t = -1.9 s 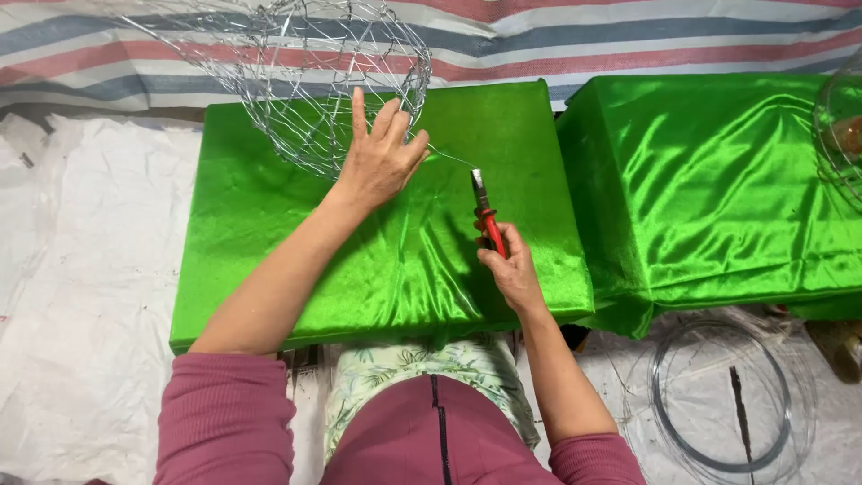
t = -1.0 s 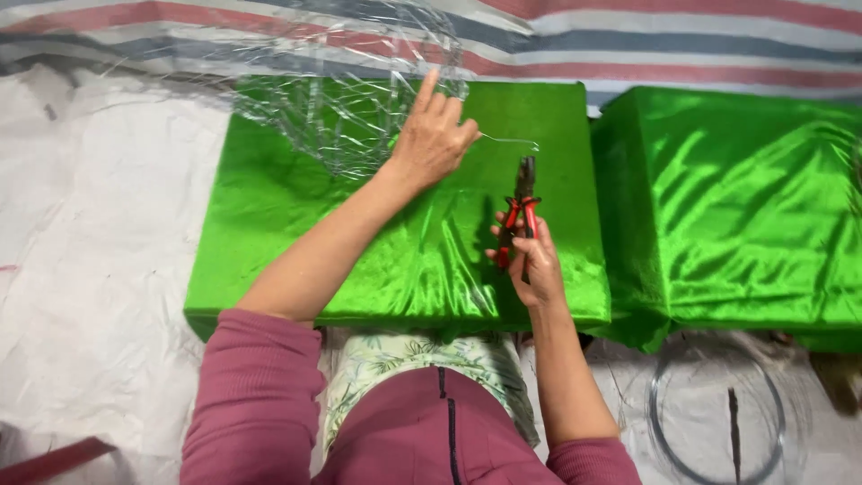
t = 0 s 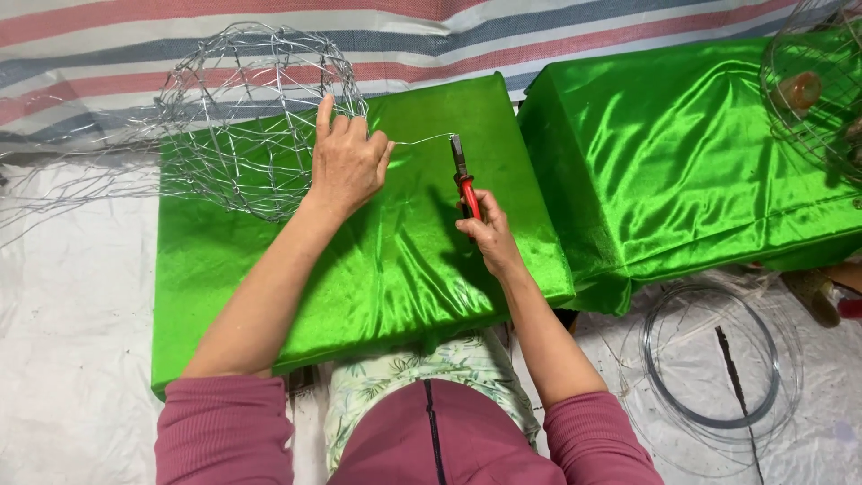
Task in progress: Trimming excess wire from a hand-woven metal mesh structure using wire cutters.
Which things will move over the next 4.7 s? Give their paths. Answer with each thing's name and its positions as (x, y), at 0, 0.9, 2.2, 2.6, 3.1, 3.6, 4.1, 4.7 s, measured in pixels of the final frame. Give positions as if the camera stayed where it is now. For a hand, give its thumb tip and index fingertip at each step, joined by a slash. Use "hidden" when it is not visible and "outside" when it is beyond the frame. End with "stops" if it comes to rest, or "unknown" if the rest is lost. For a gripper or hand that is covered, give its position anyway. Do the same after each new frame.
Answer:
woven wire mesh basket: (259, 119) (252, 155) (241, 164) (242, 165) (242, 164) (241, 165) (252, 166) (252, 170)
red-handled pliers: (466, 187) (472, 226) (465, 229) (461, 234) (464, 235) (464, 236) (452, 245) (445, 244)
long hooked wire strand: (412, 141) (401, 185) (422, 185) (426, 190) (425, 193) (421, 185) (431, 196) (438, 200)
left hand: (392, 142)/(373, 150) (371, 192)/(355, 192) (417, 196)/(423, 180) (417, 199)/(423, 187) (416, 202)/(424, 190) (428, 217)/(410, 190) (443, 230)/(426, 237) (448, 237)/(438, 240)
right hand: (458, 226)/(464, 201) (462, 257)/(471, 238) (452, 261)/(464, 248) (469, 244)/(471, 256) (468, 234)/(475, 223) (468, 237)/(476, 225) (457, 249)/(463, 236) (452, 246)/(457, 233)

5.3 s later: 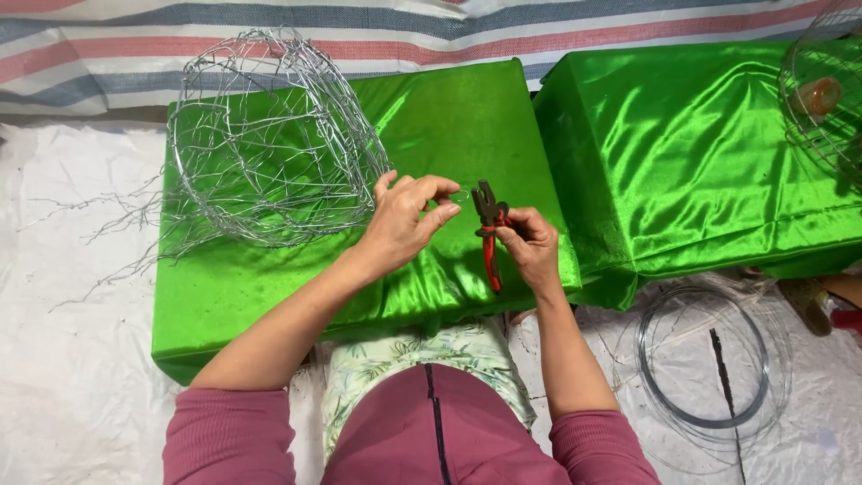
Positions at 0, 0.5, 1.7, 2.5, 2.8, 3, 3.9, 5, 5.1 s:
woven wire mesh basket: (272, 139) (283, 135) (290, 135) (293, 133) (296, 134) (297, 138) (293, 141) (269, 144) (263, 147)
red-handled pliers: (493, 226) (483, 223) (475, 230) (477, 231) (474, 233) (474, 235) (475, 236) (477, 233) (487, 242)
left hand: (459, 209)/(456, 187) (450, 200)/(453, 192) (468, 237)/(452, 203) (469, 231)/(468, 197) (470, 233)/(472, 203) (469, 240)/(474, 210) (459, 263)/(472, 224) (454, 225)/(450, 182) (461, 227)/(453, 189)
right hand: (493, 228)/(498, 213) (478, 225)/(481, 210) (472, 227)/(471, 213) (473, 232)/(467, 218) (474, 233)/(466, 217) (476, 233)/(468, 215) (478, 230)/(466, 214) (481, 265)/(484, 225) (495, 277)/(488, 231)

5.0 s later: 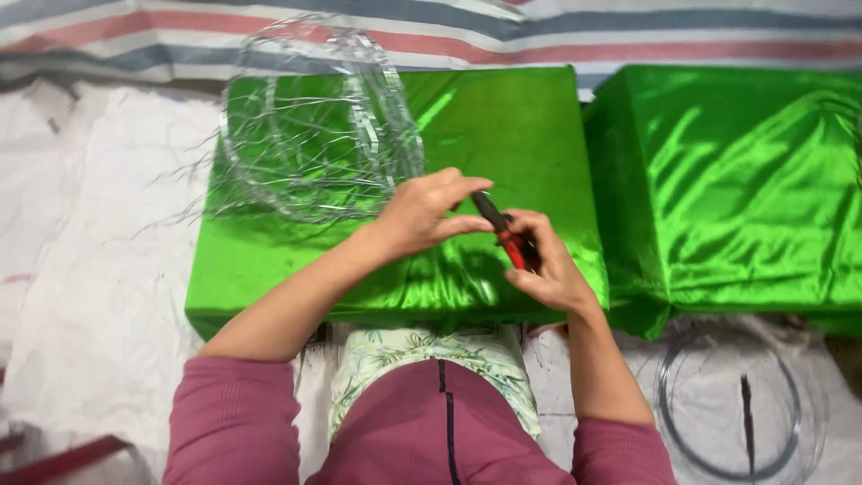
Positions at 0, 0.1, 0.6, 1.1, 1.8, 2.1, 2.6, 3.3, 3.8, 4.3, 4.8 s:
woven wire mesh basket: (318, 124) (312, 126) (323, 129) (312, 142) (315, 141) (315, 141) (328, 123) (370, 105) (393, 104) (390, 105) (375, 106)
red-handled pliers: (508, 237) (516, 248) (546, 274) (516, 238) (517, 233) stops
long hooked wire strand: hidden hidden (493, 193) (468, 216) (407, 200) (407, 200) (445, 155) (493, 142) (511, 141) (508, 141) (496, 128)
left hand: (486, 226)/(489, 182) (493, 229)/(490, 190) (453, 191)/(478, 181) (433, 227)/(451, 212) (256, 218)/(250, 199) (277, 207)/(247, 183) (275, 207)/(279, 199) (299, 171)/(319, 168) (333, 176)/(351, 173) (326, 197)/(343, 196) (362, 181)/(340, 190)
right hand: (508, 270)/(516, 231) (520, 285)/(519, 237) (556, 263)/(552, 243) (523, 220)/(527, 204) (421, 170)/(415, 144) (412, 225)/(417, 169) (436, 170)/(430, 178) (478, 154)/(461, 166) (498, 149)/(477, 167) (490, 153)/(469, 172) (490, 148)/(486, 140)

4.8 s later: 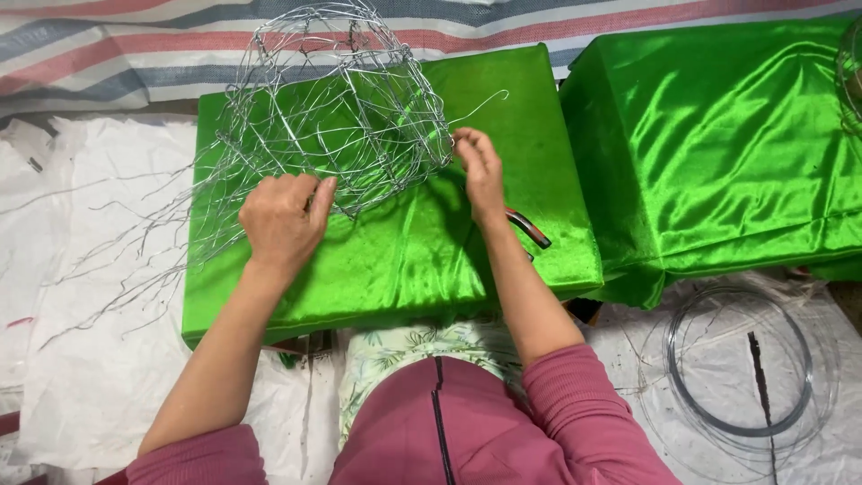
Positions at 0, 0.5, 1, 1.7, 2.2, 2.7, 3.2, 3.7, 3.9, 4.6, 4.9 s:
woven wire mesh basket: (334, 110) (335, 116) (330, 110) (316, 121) (319, 115) (323, 117) (325, 128) (312, 141) (312, 141) (316, 143) (312, 149)
long hooked wire strand: (465, 117) (473, 140) (491, 123) (476, 130) (488, 130) (482, 136) (461, 156) (434, 180) (432, 182) (435, 192) (428, 197)
left hand: (334, 187)/(314, 200) (317, 183)/(312, 192) (314, 176)/(303, 186) (237, 202)/(235, 201) (228, 218)/(208, 223) (184, 196)/(148, 209) (169, 248)/(168, 229) (204, 262)/(217, 265) (203, 257)/(212, 252) (220, 256)/(214, 254) (235, 265)/(238, 264)
right hand: (460, 139)/(456, 130) (548, 100)/(527, 105) (605, 55)/(579, 65) (501, 105)/(483, 113) (514, 103)/(497, 108) (500, 114)/(486, 120) (476, 137)/(465, 137) (441, 161)/(436, 170) (439, 162)/(434, 172) (419, 189)/(420, 191) (415, 193)/(414, 197)

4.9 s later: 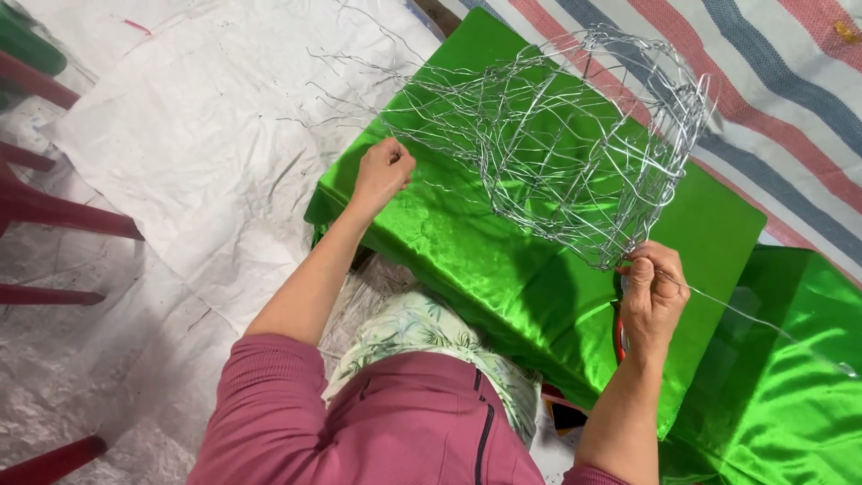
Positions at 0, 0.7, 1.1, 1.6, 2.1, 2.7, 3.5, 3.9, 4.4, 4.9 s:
woven wire mesh basket: (593, 145) (600, 141) (608, 144) (615, 149) (617, 154) (621, 152) (638, 171) (648, 174) (637, 175) (636, 182)
long hooked wire strand: (646, 267) (640, 262) (639, 266) (643, 268) (643, 271) (644, 266) (628, 276) (628, 276) (628, 276) (613, 280)
left hand: (409, 161)/(411, 161) (372, 121)/(374, 119) (374, 116)/(370, 106) (372, 111)/(376, 95) (371, 102)/(363, 108) (380, 101)/(394, 101) (388, 115)/(385, 96) (382, 121)/(342, 94) (371, 111)/(326, 101) (374, 106)/(324, 85)
right hand: (646, 256)/(632, 255) (673, 255)/(652, 257) (677, 260)/(661, 260) (680, 261)/(664, 269) (686, 264)/(670, 275) (687, 262)/(654, 282) (449, 162)/(445, 156) (479, 148)/(475, 147) (514, 186)/(510, 180) (619, 330)/(623, 319)

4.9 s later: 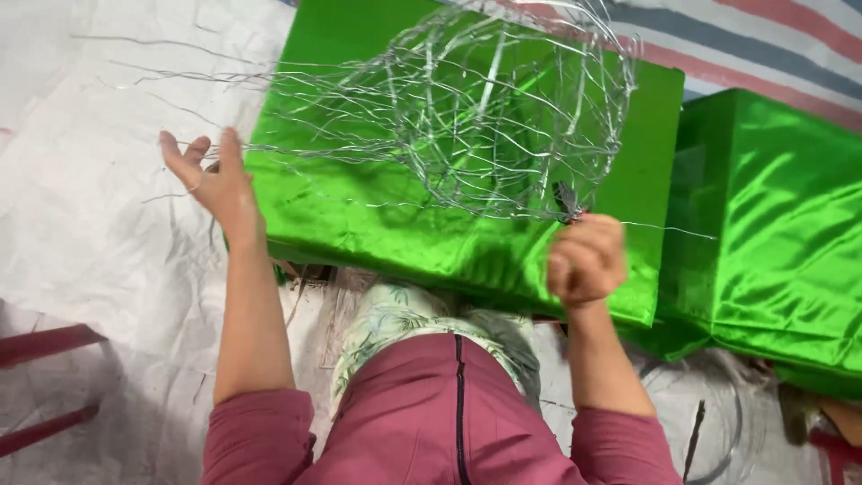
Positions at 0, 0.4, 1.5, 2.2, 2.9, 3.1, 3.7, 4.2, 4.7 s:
woven wire mesh basket: (505, 110) (497, 112) (563, 73) (545, 42) (497, 27) (505, 34) outside (446, 48) (478, 77)
long hooked wire strand: (525, 216) (537, 214) (536, 168) (552, 168) (516, 167) (525, 183) (689, 263) (856, 281) (858, 227)
left hand: (229, 133)/(162, 134) (198, 180)/(226, 180) (481, 118)/(482, 104) outside outside outside outside outside (462, 85)/(431, 140)
right hand: (545, 264)/(550, 249) (554, 215)/(575, 225) (580, 191)/(569, 205) (593, 229)/(575, 232) (591, 286)/(588, 263) (580, 266)/(567, 253) (763, 373)/(762, 362) (859, 267)/outside (791, 233)/(801, 219)

